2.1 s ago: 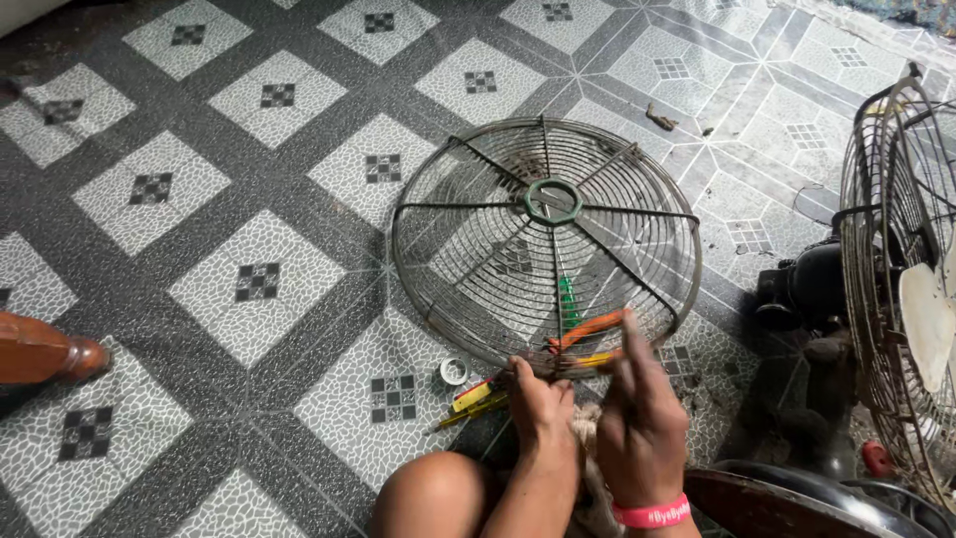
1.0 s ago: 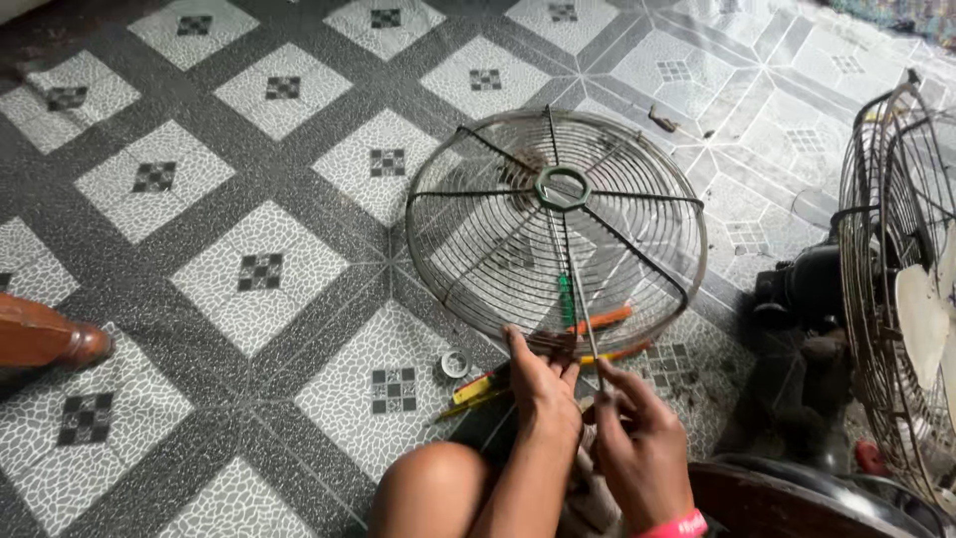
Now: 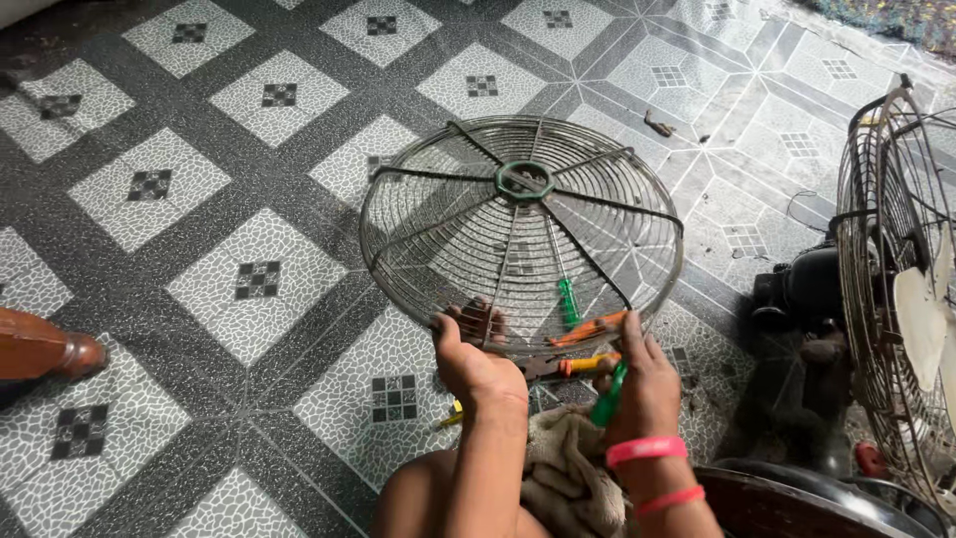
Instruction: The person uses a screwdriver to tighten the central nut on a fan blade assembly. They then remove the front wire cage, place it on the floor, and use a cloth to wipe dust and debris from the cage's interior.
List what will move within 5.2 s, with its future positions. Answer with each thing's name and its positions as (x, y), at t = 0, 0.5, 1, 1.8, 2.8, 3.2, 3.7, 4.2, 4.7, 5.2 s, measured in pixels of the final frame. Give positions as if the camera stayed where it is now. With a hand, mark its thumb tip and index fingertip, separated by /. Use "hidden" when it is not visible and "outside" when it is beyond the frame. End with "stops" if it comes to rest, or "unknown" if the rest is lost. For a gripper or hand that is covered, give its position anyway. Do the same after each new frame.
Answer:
round wire fan cage: (523, 209) (608, 149) (574, 193) (553, 234) (549, 244) (551, 244) (556, 240) (550, 244) (551, 245) (561, 241)
long green-handled screwdriver: (627, 351) (751, 234) (572, 336) (603, 285) (555, 286) (559, 275) (552, 273) (570, 258) (574, 246) (541, 254)
left hand: (433, 314)/(453, 304) (489, 307)/(517, 303) (399, 265)/(490, 219) (444, 291)/(428, 280) (407, 281)/(424, 276) (399, 249)/(399, 243) (455, 258)/(409, 228) (546, 332)/(538, 270) (536, 334)/(535, 268) (537, 337)/(534, 268)
right hand: (633, 320)/(619, 332) (665, 278)/(687, 250) (602, 361)/(585, 332) (613, 345)/(611, 302) (563, 298)/(566, 278) (571, 288)/(576, 273) (560, 290)/(563, 271) (573, 279)/(567, 252) (570, 269)/(573, 248) (576, 269)/(573, 247)

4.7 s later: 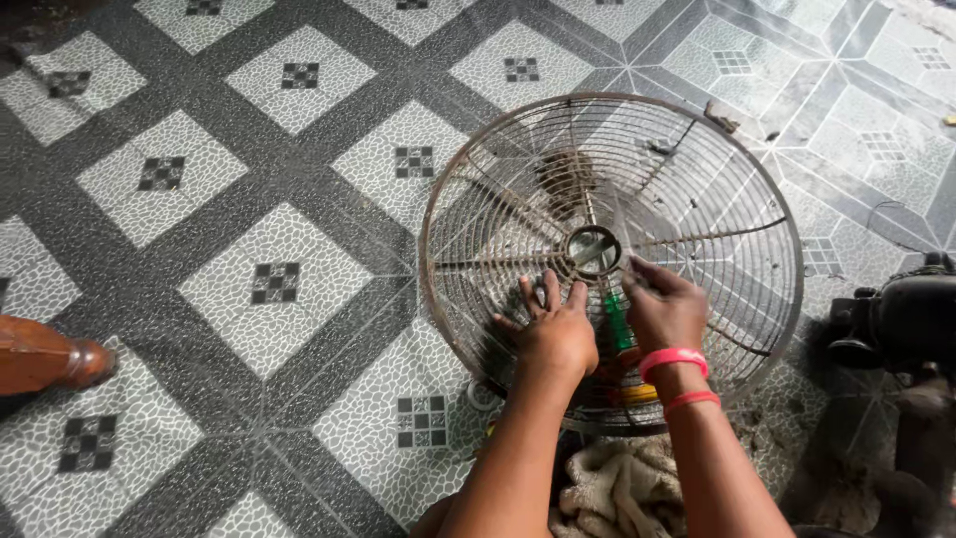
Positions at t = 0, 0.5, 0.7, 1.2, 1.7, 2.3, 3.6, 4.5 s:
round wire fan cage: (599, 256) (610, 252) (611, 258) (616, 264) (608, 274) (605, 271) (608, 275) (600, 282)
long green-handled screwdriver: (626, 257) (586, 263) (615, 261) (585, 258) (595, 285) (601, 285) (594, 280) (623, 269)
left hand: (578, 356)/(578, 279) (579, 360)/(577, 279) (581, 351)/(576, 276) (587, 338)/(568, 274) (584, 336)/(566, 280) (581, 335)/(546, 264) (575, 309)/(544, 249) (563, 305)/(545, 251)
right hand: (619, 284)/(624, 259) (626, 282)/(622, 256) (629, 279)/(625, 250) (621, 281)/(615, 255) (614, 293)/(613, 267) (628, 320)/(619, 288) (615, 304)/(615, 279) (617, 279)/(607, 259)

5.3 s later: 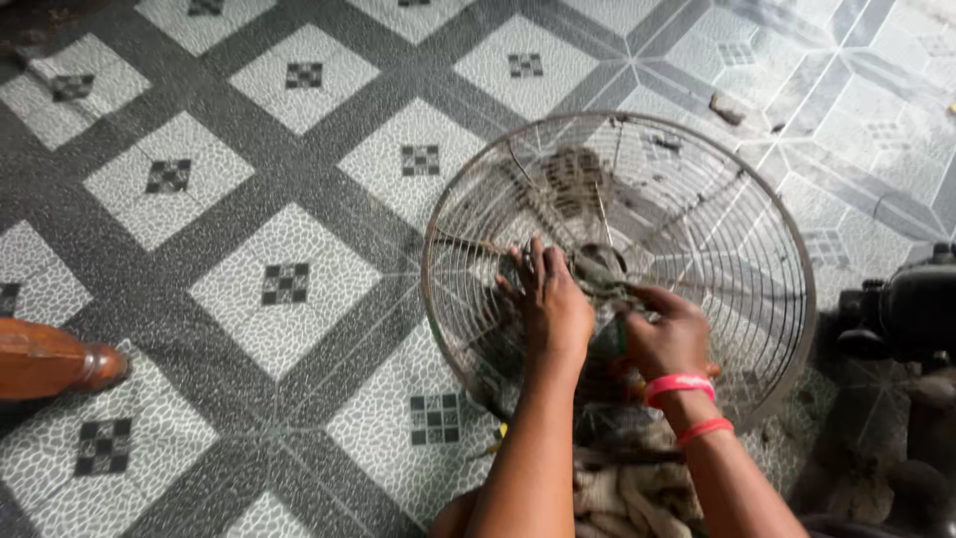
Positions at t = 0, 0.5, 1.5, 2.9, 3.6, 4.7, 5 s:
round wire fan cage: (606, 275) (596, 282) (596, 287) (597, 270) (602, 256) (589, 285) (593, 276)
long green-handled screwdriver: (609, 288) (607, 286) (602, 256) (639, 310) (629, 297) (646, 298) (608, 293)
left hand: (569, 295)/(552, 257) (533, 271)/(517, 250) (536, 276)/(522, 253) (538, 283)/(521, 249) (545, 267)/(531, 238) (570, 279)/(535, 242) (570, 285)/(544, 242)
right hand: (622, 312)/(619, 290) (615, 307)/(617, 285) (592, 279)/(590, 261) (635, 343)/(629, 327) (633, 332)/(640, 319) (634, 305)/(637, 291) (628, 313)/(637, 297)

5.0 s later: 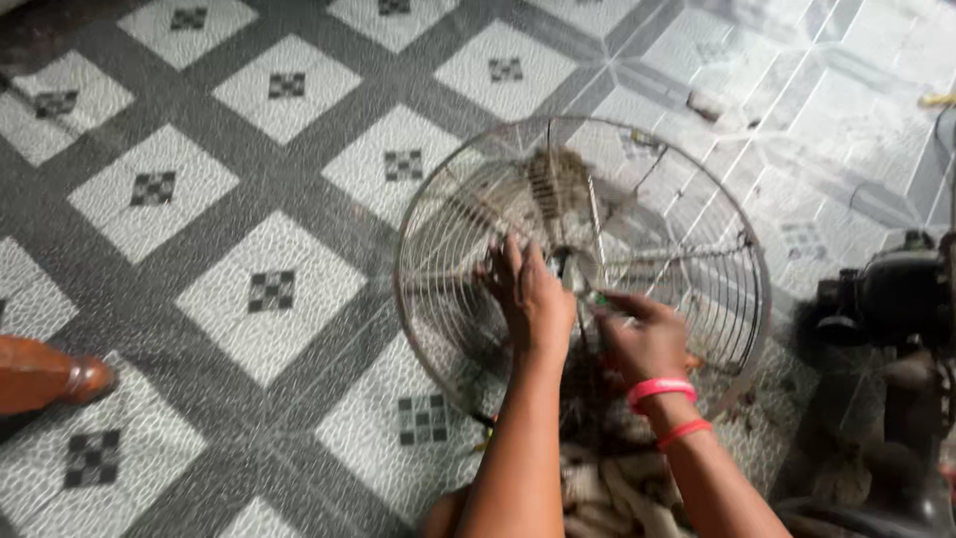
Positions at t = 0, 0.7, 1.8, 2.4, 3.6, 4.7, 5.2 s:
long green-handled screwdriver: (592, 293) (595, 285) (604, 271) (606, 271) (594, 286) (598, 339) (596, 338)
right hand: (611, 312)/(620, 296) (595, 294)/(600, 279) (597, 286)/(592, 264) (594, 288)/(595, 268) (594, 318)/(593, 293) (611, 353)/(614, 331) (611, 361)/(616, 345)

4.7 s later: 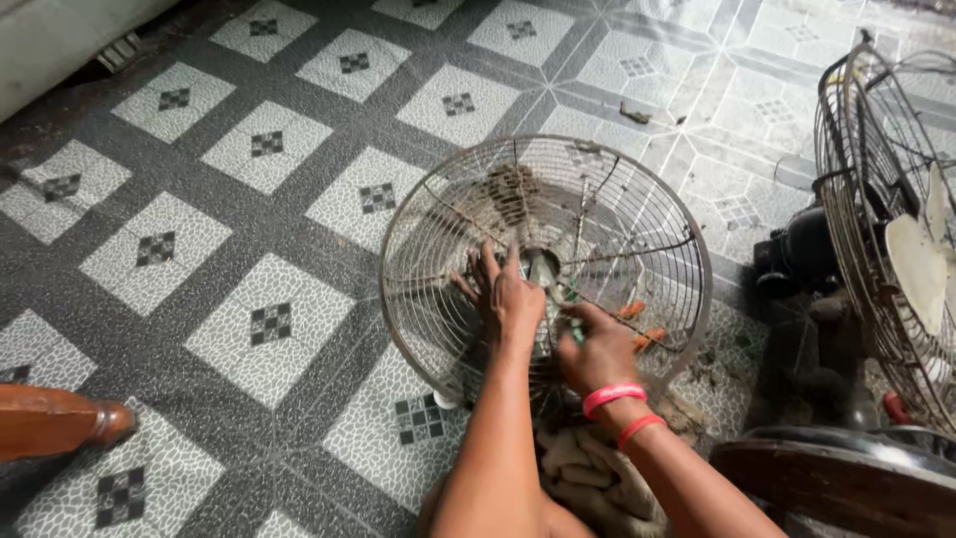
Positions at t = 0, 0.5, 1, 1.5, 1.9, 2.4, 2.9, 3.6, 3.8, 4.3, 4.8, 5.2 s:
long green-handled screwdriver: (562, 314) (559, 312) (564, 301) (579, 287) (573, 286) (545, 295) (569, 284) (551, 283) (555, 279) (548, 260) (551, 258) (569, 260)
left hand: (522, 284)/(506, 246) (521, 280)/(487, 249) (519, 283)/(487, 248) (519, 289)/(495, 244) (518, 288)/(494, 248) (522, 289)/(495, 248) (520, 294)/(497, 249) (527, 290)/(488, 249) (523, 288)/(486, 248) (525, 287)/(486, 250) (527, 283)/(493, 255) (524, 283)/(484, 242)
right hand: (574, 323)/(575, 305) (575, 330)/(577, 316) (577, 316)/(576, 298) (575, 303)/(578, 296) (563, 303)/(568, 293) (560, 302)/(562, 288) (562, 291)/(563, 283) (561, 281)/(564, 272) (561, 277)/(565, 270) (548, 271)/(555, 260) (545, 259)/(553, 251) (560, 267)/(568, 254)

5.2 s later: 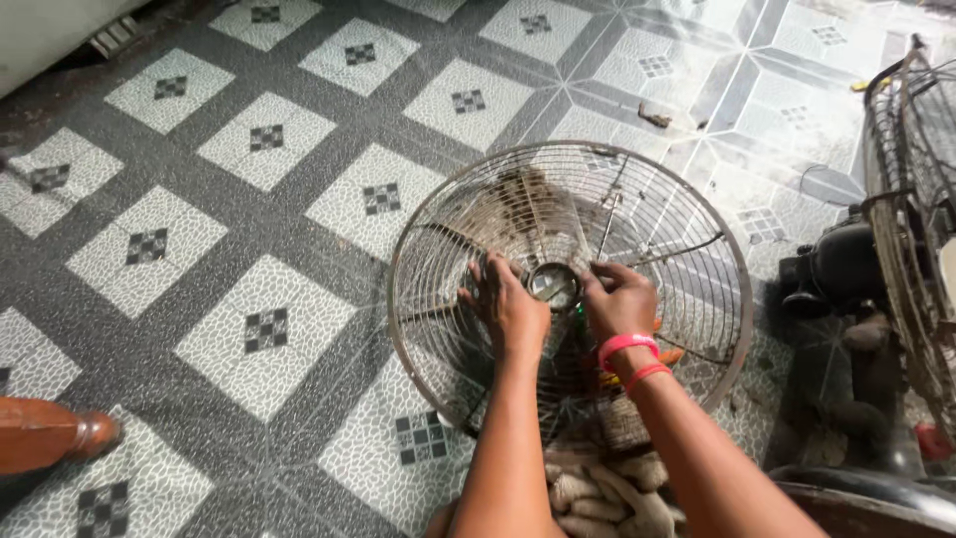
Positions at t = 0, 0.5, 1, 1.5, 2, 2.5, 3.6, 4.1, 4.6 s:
long green-handled screwdriver: (584, 267) (574, 302) (581, 312) (587, 298) (593, 294) (557, 295) (544, 265) (585, 273) (595, 290)
right hand: (575, 275)/(583, 261) (585, 308)/(589, 294) (601, 313)/(597, 299) (591, 307)/(596, 295) (587, 302)/(594, 291) (570, 297)/(575, 284) (564, 275)/(563, 260) (580, 279)/(582, 268) (588, 299)/(592, 286)

